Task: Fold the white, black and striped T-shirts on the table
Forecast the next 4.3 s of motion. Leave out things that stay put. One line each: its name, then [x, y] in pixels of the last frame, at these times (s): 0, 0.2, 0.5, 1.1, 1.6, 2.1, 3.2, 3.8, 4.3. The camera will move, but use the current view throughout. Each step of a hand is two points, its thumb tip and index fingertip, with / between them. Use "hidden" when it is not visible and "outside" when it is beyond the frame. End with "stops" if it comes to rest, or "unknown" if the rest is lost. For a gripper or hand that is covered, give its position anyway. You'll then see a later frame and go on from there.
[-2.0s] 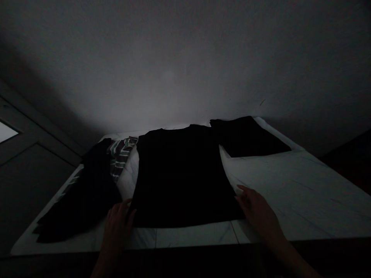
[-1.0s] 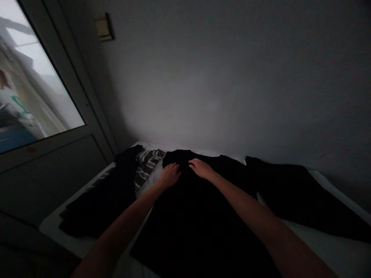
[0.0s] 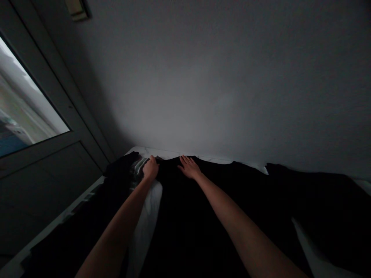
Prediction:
black T-shirt: [206, 220] [206, 224] [215, 232] [207, 209] [206, 210] [205, 216] [206, 229] [239, 254] [247, 258]
left hand: [158, 164]/[155, 160] [155, 163]/[156, 159] [198, 180]/[199, 171] [287, 199]/[273, 183] [296, 203]/[275, 182] [291, 206]/[279, 185] outside/[149, 268] outside outside
right hand: [178, 166]/[180, 157] [177, 166]/[180, 157] [224, 171]/[221, 167] [277, 189]/[280, 187] [286, 182]/[290, 179] [270, 189]/[262, 181] [173, 166]/[167, 163] [217, 165]/[211, 160] [214, 166]/[217, 169]

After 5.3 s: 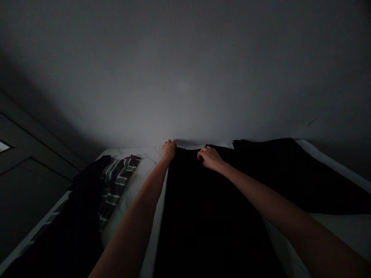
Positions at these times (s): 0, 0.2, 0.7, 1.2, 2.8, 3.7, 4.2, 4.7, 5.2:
black T-shirt: [206, 208] [206, 214] [213, 227] [222, 230] [197, 230] [197, 233] [200, 234] [200, 255] [198, 223]
left hand: [174, 147]/[176, 146] [180, 153]/[182, 150] [201, 167]/[202, 156] [254, 159]/[244, 154] [188, 155]/[185, 150] [181, 161]/[182, 153] [175, 248]/[174, 236] outside [184, 163]/[182, 161]
right hand: [202, 161]/[197, 160] [191, 179]/[185, 170] [244, 225]/[234, 209] outside/[270, 260] outside/[217, 270] outside [231, 258]/[221, 233] outside [213, 156]/[212, 152]

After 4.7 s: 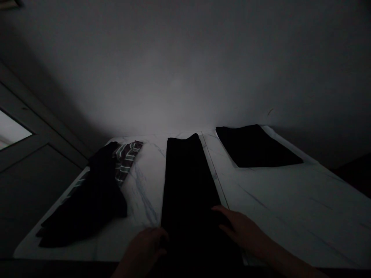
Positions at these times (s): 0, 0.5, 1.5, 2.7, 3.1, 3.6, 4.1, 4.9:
black T-shirt: [188, 193] [188, 182] [187, 176] [190, 185] [191, 193] [191, 193] [191, 193] [186, 157]
left hand: [160, 250]/[167, 241] [178, 143]/[176, 142] [169, 139]/[168, 137] [179, 144]/[178, 144] [180, 144]/[181, 139] [182, 156]/[183, 147] [159, 262]/[178, 245] [167, 134]/[168, 133]
right hand: [222, 225]/[210, 209] [199, 137]/[199, 135] [197, 136]/[199, 133] [184, 162]/[182, 161] [183, 160]/[180, 153] [186, 194]/[181, 177] [235, 270]/[216, 240] [198, 129]/[197, 130]

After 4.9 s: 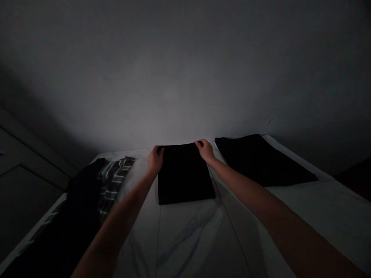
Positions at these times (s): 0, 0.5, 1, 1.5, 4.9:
black T-shirt: [184, 173] [184, 176] [182, 172] [182, 172] [267, 164]
left hand: [162, 150]/[163, 149] [165, 154]/[163, 151] [170, 183]/[167, 172] [175, 164]/[171, 158] [188, 201]/[196, 198]
right hand: [196, 143]/[195, 144] [194, 146]/[198, 146] [199, 178]/[203, 176] unknown

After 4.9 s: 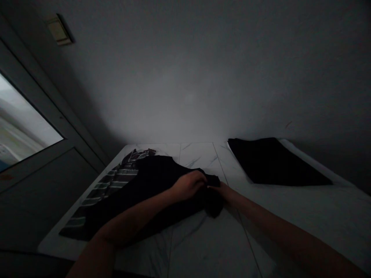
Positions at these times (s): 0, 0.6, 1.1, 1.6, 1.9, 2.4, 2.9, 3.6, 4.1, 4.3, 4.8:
dark navy T-shirt: [154, 189] [174, 199] [194, 215] [200, 193] [199, 186] [200, 180] [200, 184] [202, 202] [197, 191] [198, 190] [194, 189]
left hand: [202, 183]/[208, 182] [173, 164]/[174, 162] unknown
right hand: [203, 187]/[203, 184] [214, 176]/[217, 176] [269, 160]/[260, 159] [227, 145]/[226, 147] [225, 139]/[223, 138] [239, 221]/[235, 209] [266, 230]/[255, 229] [254, 229]/[245, 224] [174, 162]/[173, 155] [171, 165]/[172, 157] [186, 148]/[185, 145]

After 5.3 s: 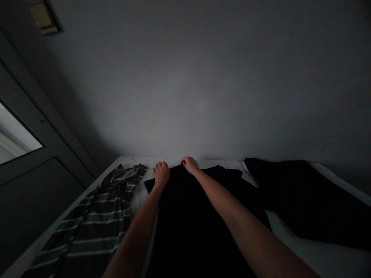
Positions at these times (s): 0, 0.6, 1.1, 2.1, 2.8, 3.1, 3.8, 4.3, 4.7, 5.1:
dark navy T-shirt: [200, 220] [209, 231] [205, 228] [200, 223] [206, 227] [211, 228] [210, 243] stops
left hand: [168, 170]/[167, 166] [211, 168]/[207, 170] [221, 167]/[217, 166] [219, 169]/[219, 167] [218, 169]/[218, 164] [181, 163]/[178, 161] [184, 170]/[182, 165] [180, 227]/[171, 206] outside/[183, 264] outside
right hand: [184, 163]/[180, 164] [254, 193]/[253, 184] [279, 180]/[273, 178] [250, 180]/[257, 176] [240, 170]/[236, 169] [220, 175]/[220, 168] [215, 177]/[221, 169] [227, 200]/[231, 188] [257, 273]/[252, 236] outside

